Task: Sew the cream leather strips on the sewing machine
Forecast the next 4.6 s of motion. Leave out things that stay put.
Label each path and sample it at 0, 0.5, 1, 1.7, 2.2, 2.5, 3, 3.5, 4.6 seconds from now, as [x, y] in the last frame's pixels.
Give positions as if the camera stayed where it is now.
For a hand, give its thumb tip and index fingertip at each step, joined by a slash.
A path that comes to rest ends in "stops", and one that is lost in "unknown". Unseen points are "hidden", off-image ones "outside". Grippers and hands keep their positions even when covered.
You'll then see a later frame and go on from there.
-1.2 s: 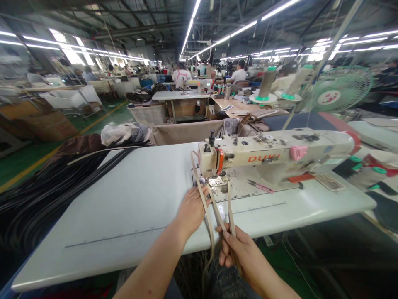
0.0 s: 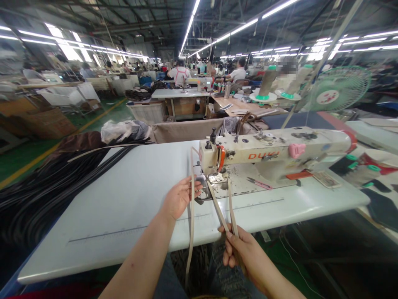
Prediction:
long cream leather strip: [192, 212] [192, 212] [203, 211] stops
left hand: [189, 187]/[195, 178] [193, 187]/[193, 175] [200, 190]/[200, 185] [211, 198]/[212, 186] stops

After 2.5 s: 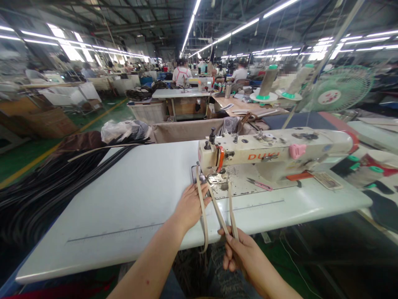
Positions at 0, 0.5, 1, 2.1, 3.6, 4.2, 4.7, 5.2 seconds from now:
cream leather strip: [219, 213] [219, 213] [219, 213] [218, 215] [221, 229] [216, 212] [212, 198] hidden
cream leather strip: [231, 206] [231, 206] [231, 206] [229, 205] [228, 212] [228, 216] [225, 218] [223, 215]
right hand: [225, 232]/[220, 231] [225, 232]/[220, 232] [226, 232]/[220, 231] [224, 233]/[219, 231] [236, 231]/[231, 233] [232, 228]/[226, 226] [232, 232]/[225, 225] [228, 230]/[224, 223]

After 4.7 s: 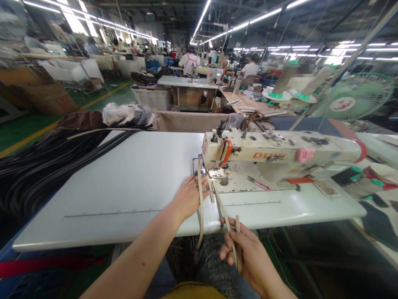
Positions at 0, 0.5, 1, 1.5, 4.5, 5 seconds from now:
long cream leather strip: [201, 204] [201, 203] [202, 206] [201, 204] [202, 185] [203, 187]
cream leather strip: [223, 212] [222, 209] [217, 207] [216, 202] [213, 190] [214, 194]
cream leather strip: [238, 233] [236, 230] [230, 221] [227, 214] hidden hidden
right hand: [229, 226]/[222, 219] [225, 224]/[221, 216] [220, 217]/[216, 211] [218, 209]/[214, 207] unknown

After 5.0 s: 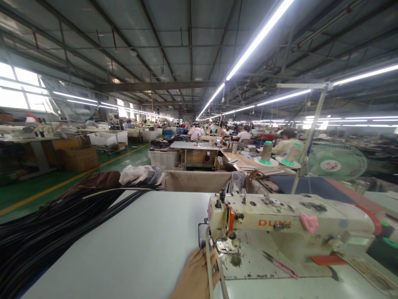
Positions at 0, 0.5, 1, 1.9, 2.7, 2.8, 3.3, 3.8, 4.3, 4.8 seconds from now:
long cream leather strip: [209, 267] [210, 296] outside outside [209, 296] [210, 296] [210, 298] stops
cream leather strip: [223, 281] outside outside outside outside outside outside outside outside outside

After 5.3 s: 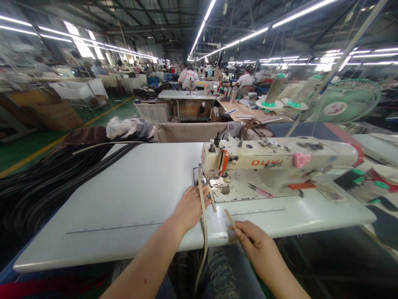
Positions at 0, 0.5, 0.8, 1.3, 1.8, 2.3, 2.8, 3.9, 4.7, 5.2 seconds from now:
long cream leather strip: [204, 215] [205, 216] [205, 216] [204, 216] [203, 216] [203, 217] [204, 217] [198, 212] [195, 213] [195, 210]
cream leather strip: [231, 221] [224, 219] [219, 213] [217, 213] [216, 211] [216, 212] [217, 213] [231, 240] [227, 249] [216, 225]
left hand: [210, 199]/[211, 189] [210, 200]/[211, 189] [210, 199]/[211, 189] [209, 198]/[211, 189] [209, 198]/[211, 189] [208, 198]/[211, 189] [209, 198]/[211, 189] [206, 204]/[207, 190] [206, 202]/[207, 190] [202, 203]/[206, 190]
right hand: [235, 228]/[229, 230] [231, 224]/[226, 210] [223, 215]/[219, 204] [215, 202]/[211, 195] [214, 201]/[210, 196] [217, 214]/[212, 210] [221, 225]/[217, 214] outside/[264, 292] outside outside

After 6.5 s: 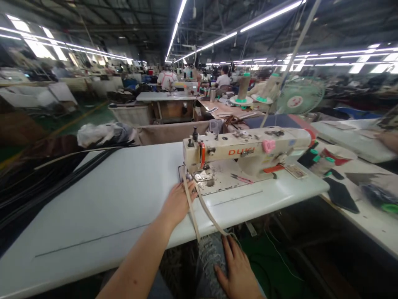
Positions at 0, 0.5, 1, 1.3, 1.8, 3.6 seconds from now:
long cream leather strip: [191, 209] [193, 211] [193, 207] [193, 205] [193, 205] [192, 201]
cream leather strip: [209, 215] [215, 218] [210, 215] [209, 215] [209, 216] [201, 204]

